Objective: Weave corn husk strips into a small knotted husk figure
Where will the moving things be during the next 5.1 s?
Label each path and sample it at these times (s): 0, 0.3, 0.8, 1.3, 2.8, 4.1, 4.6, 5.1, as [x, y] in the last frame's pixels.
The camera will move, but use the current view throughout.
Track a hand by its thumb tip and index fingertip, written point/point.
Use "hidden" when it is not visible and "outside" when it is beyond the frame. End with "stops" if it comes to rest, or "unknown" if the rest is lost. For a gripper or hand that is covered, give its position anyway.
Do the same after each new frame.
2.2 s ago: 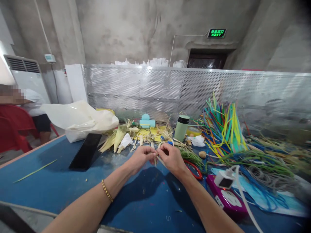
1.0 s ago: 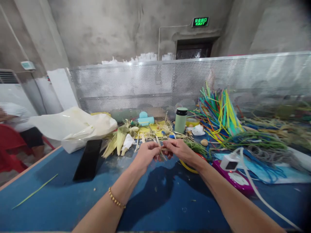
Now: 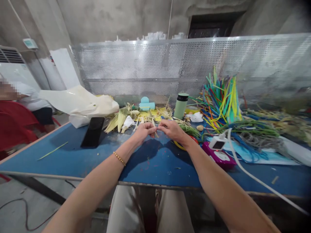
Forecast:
small knotted corn husk figure: [155, 129] [156, 127] [156, 126] [155, 125] [156, 129] [158, 123] stops
left hand: [159, 128]/[155, 131] [160, 126]/[155, 130] [159, 127]/[157, 128] [159, 125]/[156, 129] [159, 131]/[157, 132] [153, 120]/[154, 122] [158, 126]/[154, 130] [157, 129]/[155, 132]

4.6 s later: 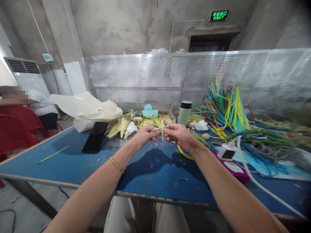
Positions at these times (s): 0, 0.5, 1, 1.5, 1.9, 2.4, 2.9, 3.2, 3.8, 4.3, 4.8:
small knotted corn husk figure: [162, 130] [162, 132] [156, 129] [157, 132] [158, 131] [156, 131] [156, 131] [158, 130] [161, 133] [159, 132] [158, 131]
right hand: [162, 130]/[165, 132] [160, 132]/[165, 133] [167, 124]/[165, 122] [161, 129]/[161, 132] [162, 125]/[160, 129] [160, 131]/[158, 132] [159, 132]/[161, 135] [159, 131]/[163, 136] [162, 127]/[166, 131] [166, 125]/[166, 129] [166, 131]/[164, 133]

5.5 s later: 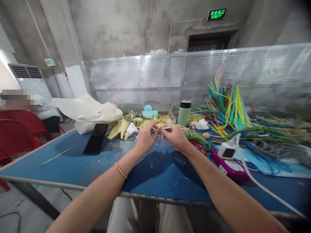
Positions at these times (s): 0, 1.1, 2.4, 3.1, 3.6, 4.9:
left hand: [159, 133]/[160, 124] [159, 132]/[160, 135] [158, 130]/[158, 136] [152, 129]/[154, 129] [163, 134]/[165, 136] [159, 127]/[160, 133]
right hand: [160, 130]/[160, 133] [158, 131]/[159, 128] [164, 121]/[164, 122] [168, 118]/[167, 119] [167, 120]/[164, 120] [158, 127]/[158, 127]

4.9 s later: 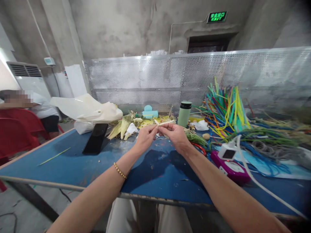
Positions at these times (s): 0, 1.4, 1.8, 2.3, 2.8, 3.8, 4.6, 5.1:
small knotted corn husk figure: [158, 126] [159, 126] [157, 126] [158, 129] [158, 130] [158, 129] [156, 129] [155, 131]
left hand: [160, 127]/[161, 134] [161, 128]/[163, 128] [159, 127]/[160, 127] [160, 129]/[157, 136] [161, 131]/[159, 136] [159, 131]/[159, 136] stops
right hand: [159, 128]/[159, 128] [157, 128]/[158, 128] [158, 129]/[157, 127] [162, 130]/[158, 127] [160, 130]/[158, 130] [159, 130]/[160, 133] [157, 131]/[157, 137] [158, 131]/[158, 136]

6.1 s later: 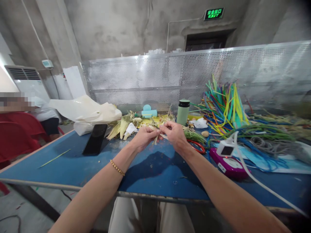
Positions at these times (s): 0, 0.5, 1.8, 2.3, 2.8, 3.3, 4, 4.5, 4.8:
small knotted corn husk figure: [158, 133] [158, 132] [156, 132] [157, 133] [162, 139] [163, 141] [161, 143] [161, 138] [159, 134]
left hand: [164, 132]/[163, 137] [160, 129]/[162, 134] [158, 129]/[155, 133] [158, 135]/[158, 136] [163, 139]/[161, 142] [166, 140]/[162, 143] [162, 145]/[162, 145] [164, 138]/[161, 140] [161, 134]/[159, 135]
right hand: [160, 126]/[163, 131] [162, 122]/[161, 130] [158, 131]/[160, 136] [161, 134]/[161, 138] [162, 135]/[163, 137] [162, 135]/[163, 137] [162, 136]/[163, 137] [164, 133]/[163, 134] [162, 134]/[160, 136]

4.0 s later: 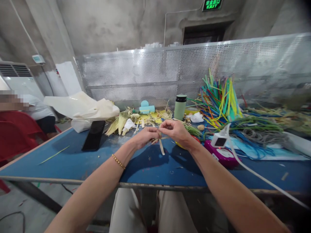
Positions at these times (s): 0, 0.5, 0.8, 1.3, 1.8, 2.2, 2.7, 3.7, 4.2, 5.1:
small knotted corn husk figure: [159, 137] [159, 133] [157, 129] [156, 128] [156, 129] [156, 129] [157, 128] [156, 130] [154, 127] [157, 127]
left hand: [160, 139]/[160, 139] [162, 132]/[159, 134] [158, 128]/[157, 130] [159, 128]/[157, 130] [158, 130]/[158, 128] [159, 128]/[159, 128] [159, 127]/[160, 124] [159, 129]/[158, 130] [155, 126]/[152, 127] [159, 128]/[159, 128]
right hand: [160, 130]/[161, 131] [161, 128]/[161, 128] [160, 128]/[158, 130] [159, 129]/[158, 130] [159, 129]/[157, 130] [161, 129]/[158, 132] [163, 124]/[162, 127] [159, 128]/[160, 131] [156, 130]/[154, 129] [161, 127]/[162, 128]

